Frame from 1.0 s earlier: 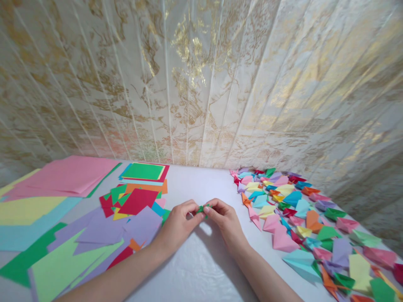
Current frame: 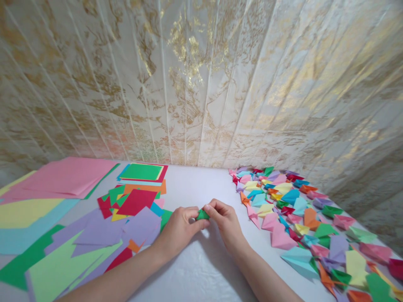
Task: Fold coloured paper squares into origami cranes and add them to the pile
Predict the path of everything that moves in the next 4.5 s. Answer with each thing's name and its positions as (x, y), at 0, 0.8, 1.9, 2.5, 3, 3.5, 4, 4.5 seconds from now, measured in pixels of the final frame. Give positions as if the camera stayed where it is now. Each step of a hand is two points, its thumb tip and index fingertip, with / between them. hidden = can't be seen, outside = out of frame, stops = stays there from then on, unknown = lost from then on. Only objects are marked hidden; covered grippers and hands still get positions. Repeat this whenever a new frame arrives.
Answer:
green origami crane: (203, 215) (203, 207) (202, 210) (204, 215) (262, 236) stops
left hand: (209, 221)/(204, 231) (207, 214)/(206, 227) (207, 217)/(202, 227) (204, 221)/(207, 225) (204, 224)/(209, 226) (204, 225)/(209, 228) (174, 207)/(182, 205) (142, 246)/(147, 218)
right hand: (204, 206)/(207, 217) (209, 201)/(209, 196) (206, 211)/(209, 209) (207, 212)/(205, 215) (264, 229)/(264, 235) (268, 228)/(261, 229) (194, 251)/(178, 255) (197, 253)/(179, 244)

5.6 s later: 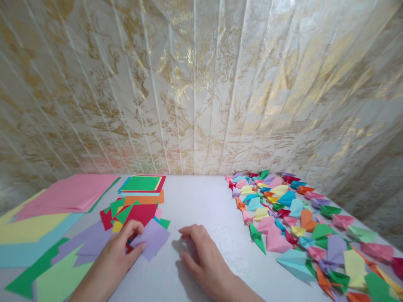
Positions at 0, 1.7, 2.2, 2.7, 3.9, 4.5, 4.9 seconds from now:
small lavender paper square: (151, 238) (183, 238) (184, 239) (184, 241) (187, 240) stops
right hand: (188, 257)/(180, 235) (196, 240)/(197, 238) (197, 239)/(194, 240) (195, 240)/(191, 240) (208, 249)/(192, 234) (207, 238)/(189, 250) (203, 254)/(195, 251)

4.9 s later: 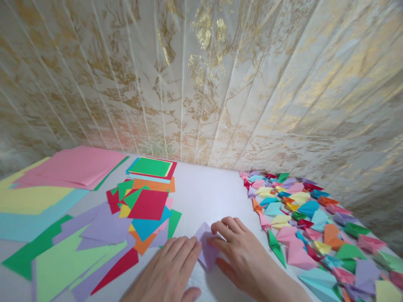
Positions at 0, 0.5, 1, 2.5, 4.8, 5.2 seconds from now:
small lavender paper square: (207, 246) (203, 235) (202, 235) (174, 204) (168, 191) (168, 191)
small lavender paper square: hidden hidden hidden hidden (139, 193) (213, 234)
left hand: (195, 277)/(202, 248) (183, 268)/(201, 247) (184, 264)/(201, 243) (165, 200)/(158, 215) (123, 186)/(119, 192) (192, 238)/(202, 246)
right hand: (218, 256)/(210, 252) (214, 234)/(211, 230) (211, 230)/(205, 233) (219, 223)/(213, 225) (218, 231)/(209, 225) (229, 246)/(216, 240)

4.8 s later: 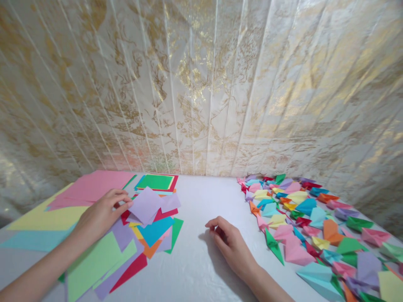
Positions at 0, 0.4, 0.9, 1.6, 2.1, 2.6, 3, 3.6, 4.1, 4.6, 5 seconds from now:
small lavender paper square: (145, 205) (210, 236) (210, 236) (208, 236) (210, 233) (211, 232) (212, 232) (214, 229) (214, 231) (214, 231) (211, 241)
left hand: (133, 200)/(129, 205) (192, 240)/(201, 247) (191, 253)/(204, 254) (191, 256)/(210, 246) (194, 252)/(211, 243) (196, 252)/(211, 242) (205, 258)/(215, 243) (204, 260)/(209, 245) (200, 258)/(202, 247) (196, 259)/(204, 246) (194, 260)/(209, 241)
right hand: (215, 233)/(207, 228) (225, 245)/(212, 240) (216, 234)/(215, 237) (212, 224)/(211, 225) (215, 223)/(212, 222) (215, 222)/(213, 221) (215, 222)/(211, 224) (218, 236)/(213, 223) (240, 233)/(230, 218) (224, 238)/(219, 227) (228, 242)/(215, 243)

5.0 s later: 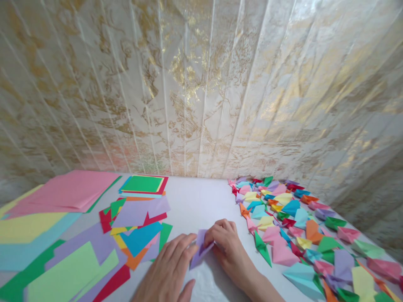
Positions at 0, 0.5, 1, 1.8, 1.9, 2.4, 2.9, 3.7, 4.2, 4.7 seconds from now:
small lavender paper square: (201, 247) (204, 257) (200, 243) (199, 242) (198, 242) (199, 242) (200, 241) (200, 244) (193, 251) (197, 252)
left hand: (183, 270)/(198, 248) (194, 285)/(198, 257) (183, 278)/(197, 252) (182, 276)/(197, 250) (182, 277)/(197, 250) (190, 278)/(198, 255) (190, 274)/(191, 256) (187, 274)/(186, 262) (176, 267)/(194, 241) (183, 275)/(195, 257)
right hand: (218, 248)/(205, 250) (218, 246)/(206, 254) (213, 255)/(204, 261) (204, 236)/(205, 238) (204, 236)/(205, 238) (203, 235)/(204, 236) (198, 249)/(200, 229) (227, 242)/(213, 229) (211, 244)/(196, 242) (212, 253)/(200, 252)

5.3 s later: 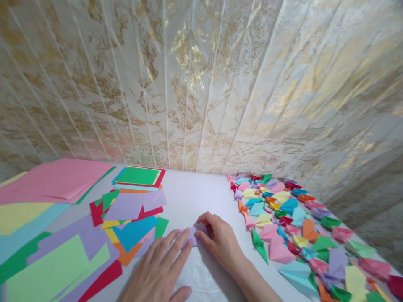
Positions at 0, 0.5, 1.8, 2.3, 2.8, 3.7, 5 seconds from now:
small lavender paper square: (194, 235) (191, 237) (193, 236) (196, 239) (197, 249) (193, 235) (192, 236)
left hand: (182, 273)/(193, 244) (185, 280)/(194, 246) (187, 284)/(183, 254) (179, 269)/(192, 243) (185, 281)/(194, 250) (179, 265)/(193, 239) (183, 270)/(195, 246)
right hand: (201, 232)/(198, 226) (200, 230)/(196, 228) (209, 244)/(197, 224) (208, 245)/(196, 232) (205, 245)/(195, 247) (208, 236)/(196, 229) (208, 236)/(197, 235)

